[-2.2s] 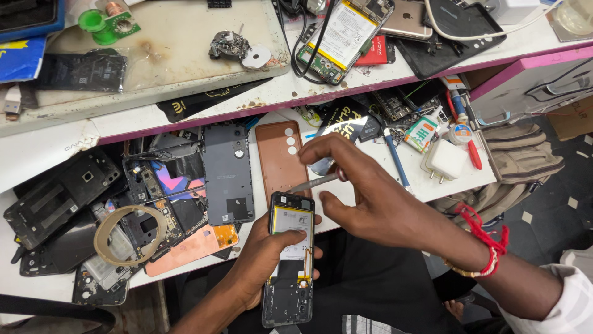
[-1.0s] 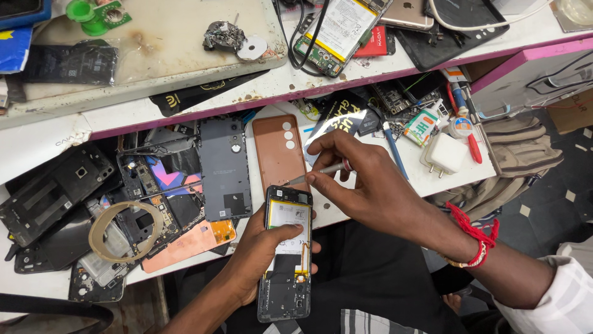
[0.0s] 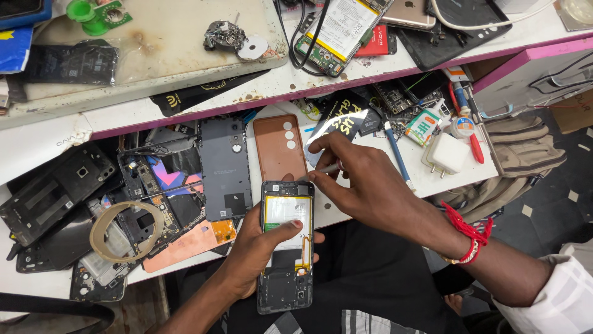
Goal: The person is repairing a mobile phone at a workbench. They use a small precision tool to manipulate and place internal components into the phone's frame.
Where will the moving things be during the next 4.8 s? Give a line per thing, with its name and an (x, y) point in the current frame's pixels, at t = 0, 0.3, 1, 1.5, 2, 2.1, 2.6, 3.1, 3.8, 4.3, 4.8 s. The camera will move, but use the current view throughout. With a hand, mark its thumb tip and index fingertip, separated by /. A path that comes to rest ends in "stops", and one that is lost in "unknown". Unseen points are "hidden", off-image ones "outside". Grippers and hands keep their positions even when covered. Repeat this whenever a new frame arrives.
silver screwdriver with red cap: (322, 172) (324, 169) (317, 182) (315, 179) (308, 184) (299, 187) (311, 178) (319, 173) stops
left hand: (299, 220)/(302, 200) (297, 220)/(302, 206) (300, 221)/(289, 172) (301, 225)/(294, 175) (300, 227)/(297, 186) (299, 225)/(300, 195) (298, 222)/(298, 203) stops
right hand: (313, 178)/(315, 151) (321, 171)/(322, 144) (307, 187)/(316, 165) (311, 195)/(313, 153) (309, 189)/(303, 153) (318, 202)/(298, 165) (319, 181)/(320, 158) (313, 187)/(314, 165) stops

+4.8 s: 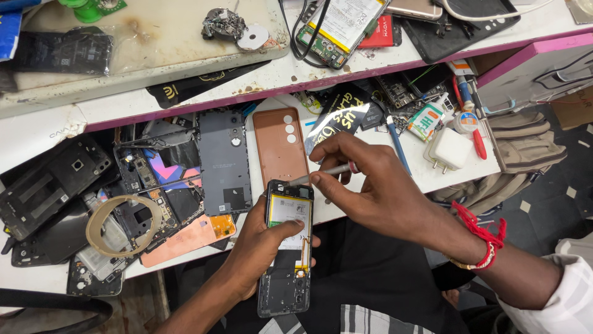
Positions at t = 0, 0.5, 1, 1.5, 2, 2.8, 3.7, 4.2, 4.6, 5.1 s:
opened phone with exposed battery: (287, 248) (283, 247) (279, 242) (279, 243) (278, 239) (273, 224) (277, 227) (278, 229) (277, 233) (263, 243)
silver screwdriver with red cap: (323, 173) (383, 141) (348, 152) (298, 164) stops
metal tweezers: hidden hidden hidden (350, 139) (324, 166) (297, 187) (296, 182) (296, 181) (289, 178) (308, 176)
left hand: (300, 221)/(297, 201) (298, 218)/(302, 206) (284, 197)/(297, 199) (286, 205)/(299, 199) (277, 195)/(298, 194) (266, 197)/(274, 171) (268, 196)/(277, 178) (265, 193)/(284, 185) (260, 192)/(282, 182) (253, 202)/(263, 190)
right hand: (315, 181)/(317, 159) (348, 126)/(354, 123) (349, 156)/(358, 149) (360, 149)/(362, 144) (333, 173)/(327, 161) (298, 196)/(298, 187) (300, 191)/(293, 173) (299, 189)/(290, 173) (305, 187)/(290, 172) (328, 186)/(309, 171)

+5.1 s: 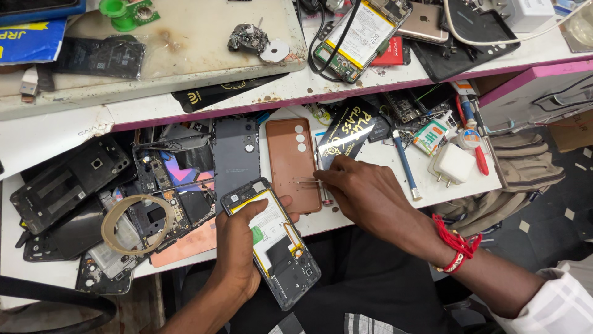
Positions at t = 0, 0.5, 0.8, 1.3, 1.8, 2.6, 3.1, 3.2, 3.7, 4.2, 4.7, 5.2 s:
opened phone with exposed battery: (271, 242) (289, 256) (290, 261) (292, 262) (292, 266) (290, 269) (289, 267) (289, 265) (283, 256) (294, 260) (300, 266) (301, 272)
metal tweezers: (317, 180) (294, 203) (289, 203) (291, 204) (298, 200) (311, 174) (319, 167) (325, 155) (363, 159) (313, 201) (317, 205) (314, 213)
left hand: (263, 203)/(273, 192) (294, 216)/(305, 210) (295, 220)/(304, 216) (297, 220)/(304, 217) (301, 225)/(310, 217) (298, 225)/(310, 215) (298, 224)/(308, 218) (295, 223)/(306, 215) (287, 207)/(299, 205) (250, 188)/(318, 203) (252, 194)/(324, 209) (256, 198)/(330, 221)
right hand: (335, 191)/(318, 176) (316, 211)/(296, 194) (304, 214)/(288, 196) (312, 214)/(289, 197) (310, 213)/(289, 197) (327, 186)/(308, 171) (332, 176)/(315, 162) (331, 162)/(329, 153) (359, 161)/(365, 153) (317, 223)/(297, 201) (328, 224)/(297, 200) (326, 242)/(291, 203)

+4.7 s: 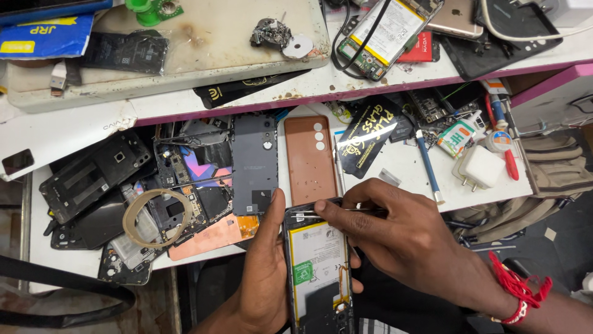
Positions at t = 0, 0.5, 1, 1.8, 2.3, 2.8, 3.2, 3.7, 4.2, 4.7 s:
opened phone with exposed battery: (319, 273) (320, 279) (322, 290) (326, 298) (330, 297) (324, 287) (324, 286) (328, 297) (330, 293) (327, 287)
metal tweezers: (338, 211) (335, 219) (337, 223) (350, 226) (344, 238) (351, 219) (345, 226) (340, 231) (348, 229) (342, 223)
left hand: (271, 196)/(344, 213) (275, 200)/(350, 227) (295, 208)/(347, 234) (308, 216)/(364, 267) (313, 213)/(377, 279) (284, 204)/(356, 231) (286, 208)/(355, 239) (301, 214)/(362, 252) (298, 207)/(366, 234) (290, 207)/(356, 237)
right hand: (348, 230)/(319, 206) (346, 248)/(312, 208) (349, 239)/(312, 215) (360, 244)/(323, 225) (357, 259)/(336, 243) (358, 243)/(329, 212) (351, 264)/(316, 215) (360, 278)/(323, 221) (347, 254)/(329, 217) (342, 253)/(322, 218)

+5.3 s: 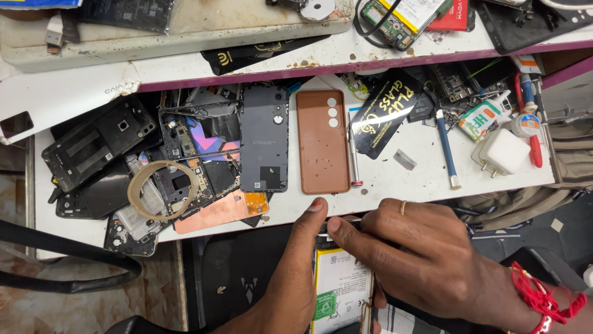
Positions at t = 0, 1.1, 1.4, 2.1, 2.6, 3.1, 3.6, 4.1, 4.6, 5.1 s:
opened phone with exposed battery: (343, 289) (341, 291) (343, 296) (335, 277) (336, 283) (341, 290) (336, 279) (325, 268) (317, 266) (341, 273)
metal tweezers: (355, 221) (347, 221) (344, 227) (362, 214) (356, 222) (365, 225) (354, 207) (416, 169) (398, 186) (383, 201)
left hand: (317, 199)/(379, 225) (317, 206)/(384, 234) (322, 211)/(378, 245) (299, 192)/(367, 235) (316, 196)/(368, 244) (334, 200)/(386, 262) (316, 191)/(376, 239) (308, 176)/(375, 227) (300, 171)/(360, 219) (305, 176)/(374, 213)
right hand: (356, 261)/(339, 221) (359, 290)/(335, 227) (354, 286)/(336, 231) (354, 264)/(340, 210) (356, 249)/(333, 220) (361, 249)/(341, 234) (362, 218)/(354, 197) (427, 173)/(427, 165) (439, 186)/(437, 168) (404, 211)/(378, 188)

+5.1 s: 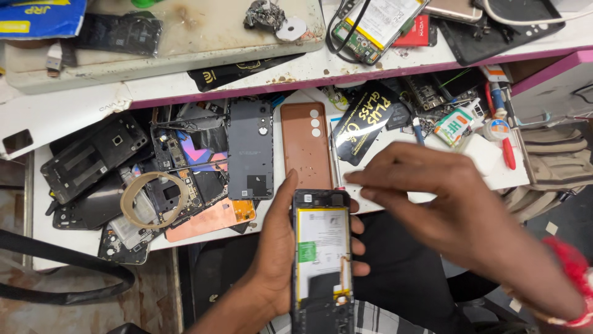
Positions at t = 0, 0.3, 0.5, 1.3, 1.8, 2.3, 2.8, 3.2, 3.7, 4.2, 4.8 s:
opened phone with exposed battery: (322, 262) (337, 267) (340, 268) (347, 271) (354, 279) (355, 279) (356, 279) (360, 284) (357, 283) (357, 281) (353, 279)
metal tweezers: (356, 192) (349, 200) (352, 203) (368, 207) (374, 216) (367, 217) (367, 214) (365, 217) (358, 220) (368, 222) (372, 219)
left hand: (288, 174)/(353, 206) (300, 181)/(368, 204) (299, 183)/(370, 205) (311, 188)/(382, 210) (317, 196)/(386, 234) (319, 199)/(388, 234) (323, 198)/(390, 231) (334, 205)/(398, 241) (323, 206)/(368, 209) (326, 203)/(380, 209) (320, 197)/(364, 202)
right hand: (375, 200)/(350, 179) (358, 231)/(332, 205) (357, 231)/(333, 201) (370, 231)/(343, 201) (365, 243)/(343, 211) (359, 244)/(343, 216) (358, 240)/(344, 211) (365, 247)/(345, 219) (362, 246)/(358, 219) (362, 235)/(357, 215) (365, 246)/(347, 212)

